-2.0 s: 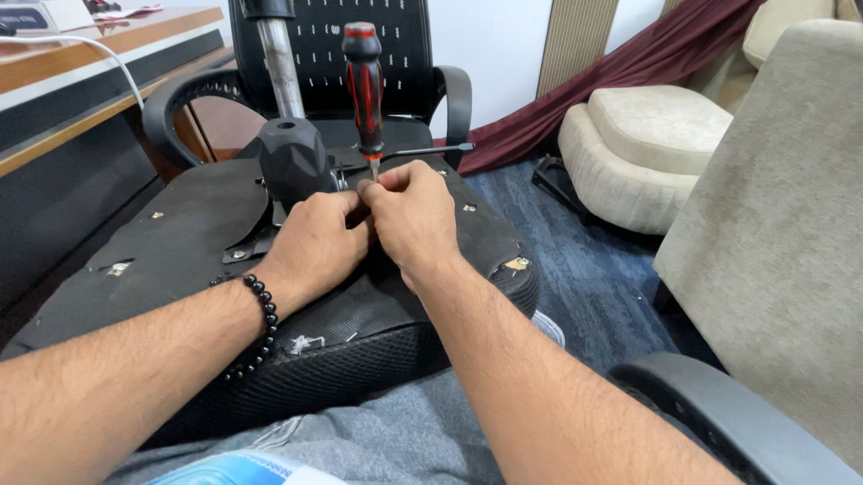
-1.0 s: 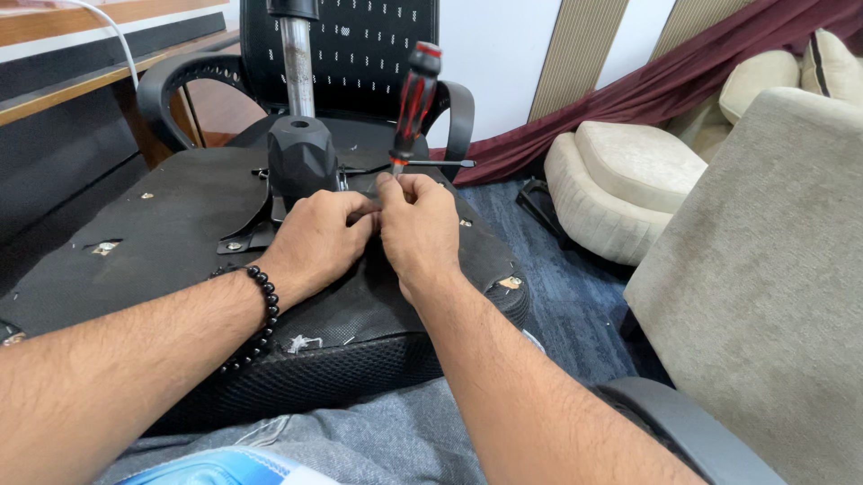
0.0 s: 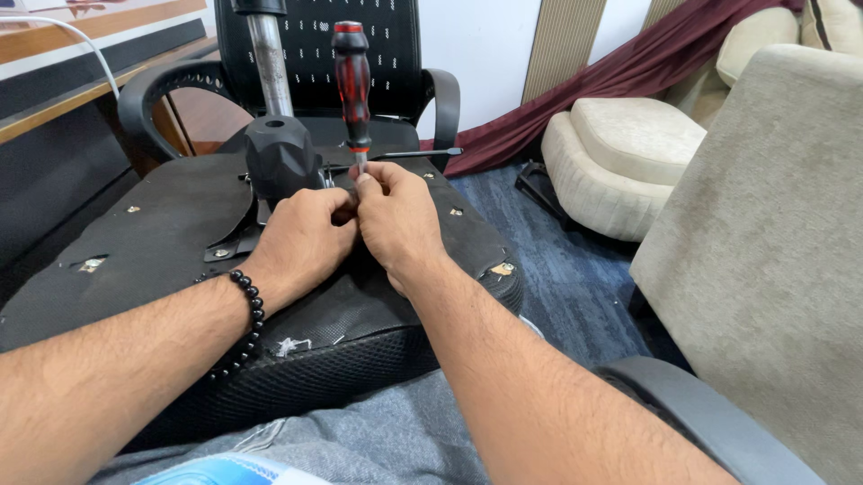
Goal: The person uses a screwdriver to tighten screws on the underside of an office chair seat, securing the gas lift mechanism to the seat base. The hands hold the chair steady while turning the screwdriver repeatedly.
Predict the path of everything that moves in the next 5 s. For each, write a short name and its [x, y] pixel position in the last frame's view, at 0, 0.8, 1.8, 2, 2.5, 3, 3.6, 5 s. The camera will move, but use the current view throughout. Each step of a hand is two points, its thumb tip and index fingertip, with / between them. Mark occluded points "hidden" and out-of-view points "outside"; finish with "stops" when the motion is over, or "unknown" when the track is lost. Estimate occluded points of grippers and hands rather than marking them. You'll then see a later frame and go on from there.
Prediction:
red and black screwdriver: [357, 129] [348, 133] [328, 138] [329, 133] [377, 136] [371, 138] [433, 145] [342, 171]
left hand: [356, 219]/[355, 218] [361, 213]/[354, 215] [354, 220]/[346, 235] [358, 220]/[345, 230] [352, 221]/[358, 223] [366, 224]/[357, 235] [347, 175]/[323, 233] [320, 223]/[252, 220]
right hand: [364, 179]/[350, 178] [341, 177]/[358, 181] [340, 178]/[339, 166] [342, 174]/[341, 175] [355, 183]/[371, 191] [352, 168]/[367, 178] [407, 155]/[421, 155] [365, 191]/[365, 158]

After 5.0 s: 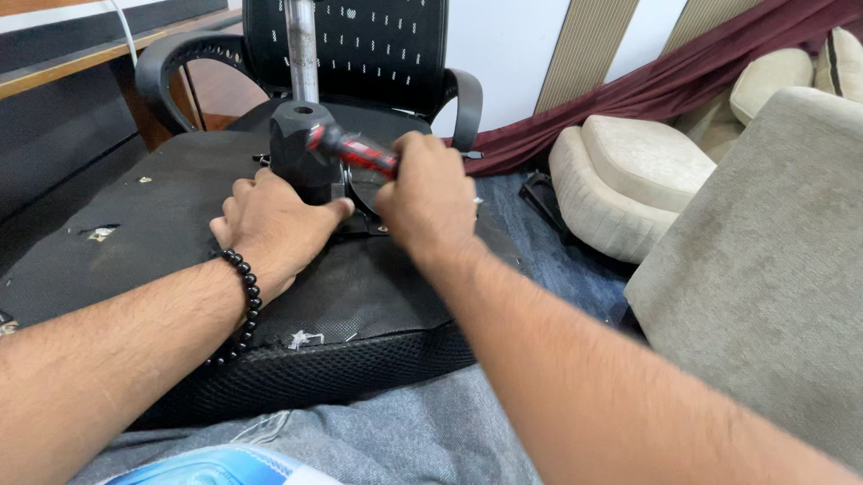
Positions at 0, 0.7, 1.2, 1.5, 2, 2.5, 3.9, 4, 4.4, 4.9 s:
red and black screwdriver: [378, 162] [402, 139] [389, 143] [391, 160] [384, 172] [398, 168] [405, 192] [400, 189] [395, 197] [409, 192]
black office chair seat with gas lift mechanism: [283, 236] [286, 242] [280, 224] [284, 223] [305, 232] [309, 223] [312, 235] [309, 233] [303, 235] [311, 231]
left hand: [350, 210]/[280, 199] [335, 164]/[286, 164] [289, 164]/[269, 167] [272, 170]/[245, 151] [265, 161]/[251, 139] [266, 156]/[256, 154] [263, 162]/[247, 173] [264, 160]/[247, 175] [258, 161]/[249, 172] [256, 160]/[246, 175]
right hand: [399, 183]/[401, 152] [395, 157]/[419, 151] [391, 161]/[409, 162] [390, 178]/[413, 191] [376, 195]/[401, 213] [395, 207]/[398, 224] [368, 212]/[358, 223] [366, 223]/[353, 230] [355, 220]/[345, 229] [364, 212]/[354, 220]

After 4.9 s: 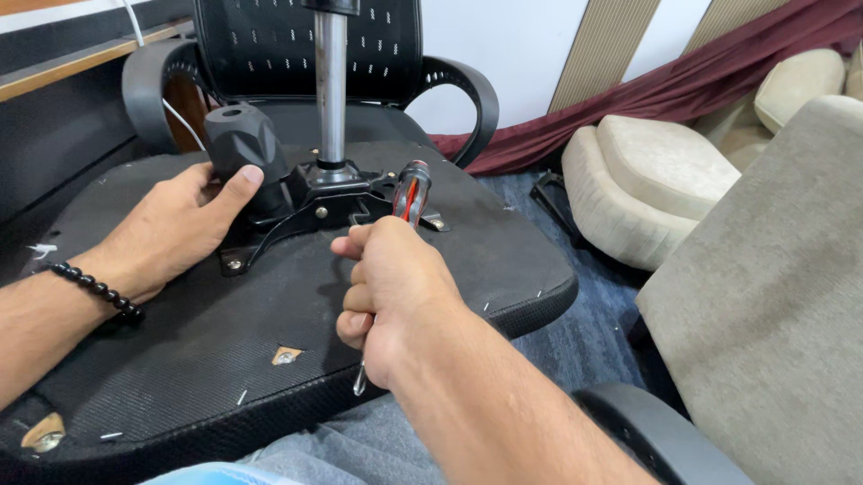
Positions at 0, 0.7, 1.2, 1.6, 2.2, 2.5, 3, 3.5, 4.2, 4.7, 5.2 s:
red and black screwdriver: [406, 216] [405, 226] [409, 222] [404, 254] [354, 232] [350, 243] [333, 253] [422, 151] [437, 224] [373, 214] [345, 176]
black office chair seat with gas lift mechanism: [303, 252] [304, 260] [309, 257] [307, 271] [293, 267] [298, 269] stops
left hand: [249, 176]/[243, 189] [252, 177]/[246, 190] [256, 177]/[251, 191] [280, 201]/[256, 199] [271, 189]/[255, 172] [268, 192]/[259, 189] [270, 192]/[266, 193] [232, 163]/[197, 168] [306, 237]/[303, 209] [307, 234]/[299, 210] [307, 228]/[301, 215]
right hand: [357, 237]/[346, 245] [352, 238]/[343, 244] [356, 243]/[350, 246] [343, 274]/[330, 279] [317, 202]/[315, 224] [314, 223]/[313, 236] [309, 225]/[300, 240] [390, 94]/[361, 177] [381, 202]/[397, 212] [316, 201]/[344, 204] [285, 179]/[319, 219]

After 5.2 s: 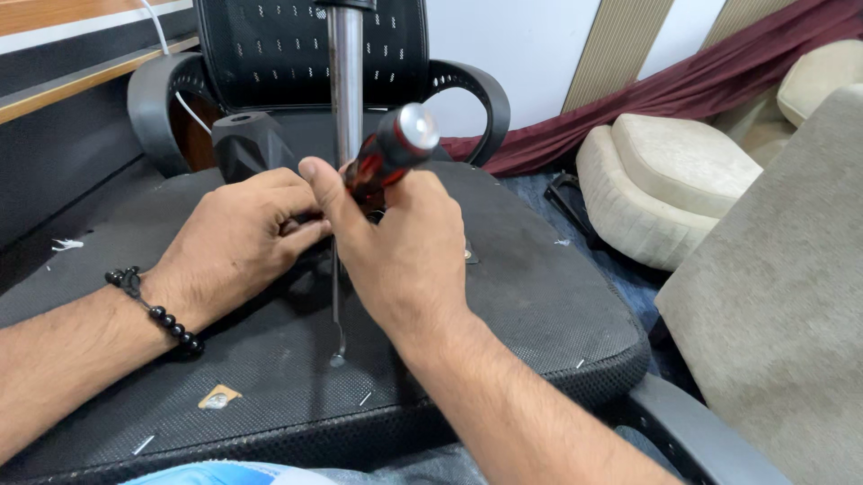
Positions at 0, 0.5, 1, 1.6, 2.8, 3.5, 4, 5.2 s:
red and black screwdriver: [371, 172] [374, 184] [385, 196] [412, 186] [379, 191] [382, 204] [391, 220] [397, 194]
left hand: [329, 228]/[323, 215] [332, 230]/[310, 215] [341, 240]/[312, 237] [340, 230]/[332, 220] [336, 218]/[311, 215] [322, 207]/[321, 206] [331, 219]/[333, 212] [334, 234]/[322, 219]
right hand: [310, 176]/[344, 218] [306, 177]/[350, 231] [324, 174]/[376, 150] [379, 154]/[417, 151] [315, 171]/[371, 162] [315, 173]/[372, 152] [330, 185]/[364, 213] [318, 182]/[390, 160]

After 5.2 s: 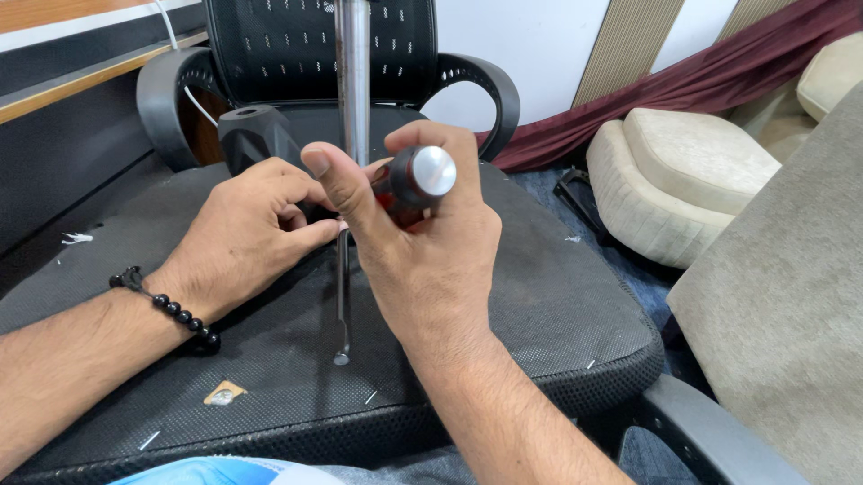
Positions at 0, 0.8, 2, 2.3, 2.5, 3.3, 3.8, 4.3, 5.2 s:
red and black screwdriver: [401, 186] [383, 142] [342, 173] [387, 166] [366, 170] [467, 159] [364, 191] [337, 201] [339, 203]
left hand: [338, 228]/[326, 213] [341, 225]/[327, 217] [345, 237]/[332, 233] [352, 244]/[358, 235] [357, 241]/[349, 247] [366, 251]/[359, 220] [356, 244]/[350, 235] [347, 238]/[351, 224] [349, 231]/[339, 227]
right hand: [320, 174]/[393, 151] [367, 166]/[407, 105] [300, 184]/[339, 157] [345, 168]/[381, 93] [333, 179]/[357, 100] [429, 136]/[459, 144] [329, 188]/[355, 162] [296, 214]/[313, 173] [271, 210]/[346, 186]

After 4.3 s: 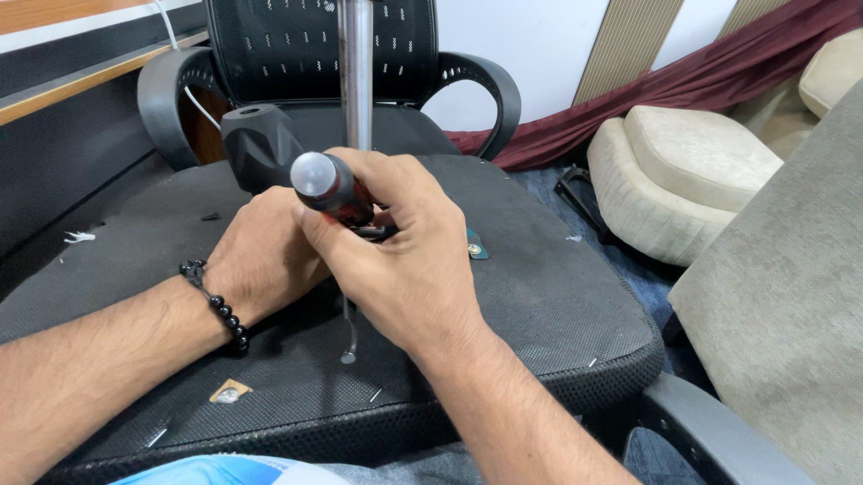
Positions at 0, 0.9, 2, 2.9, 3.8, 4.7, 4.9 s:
left hand: [350, 236]/[355, 223] [352, 230]/[342, 226] [371, 245]/[355, 233] [359, 247]/[359, 241] [349, 239]/[346, 233] [364, 250]/[360, 242] [372, 244]/[372, 234]
right hand: [301, 212]/[318, 172] [278, 208]/[350, 185] [287, 208]/[310, 146] [273, 204]/[350, 182] [265, 188]/[349, 190] [274, 214]/[355, 190] [308, 234]/[330, 165]

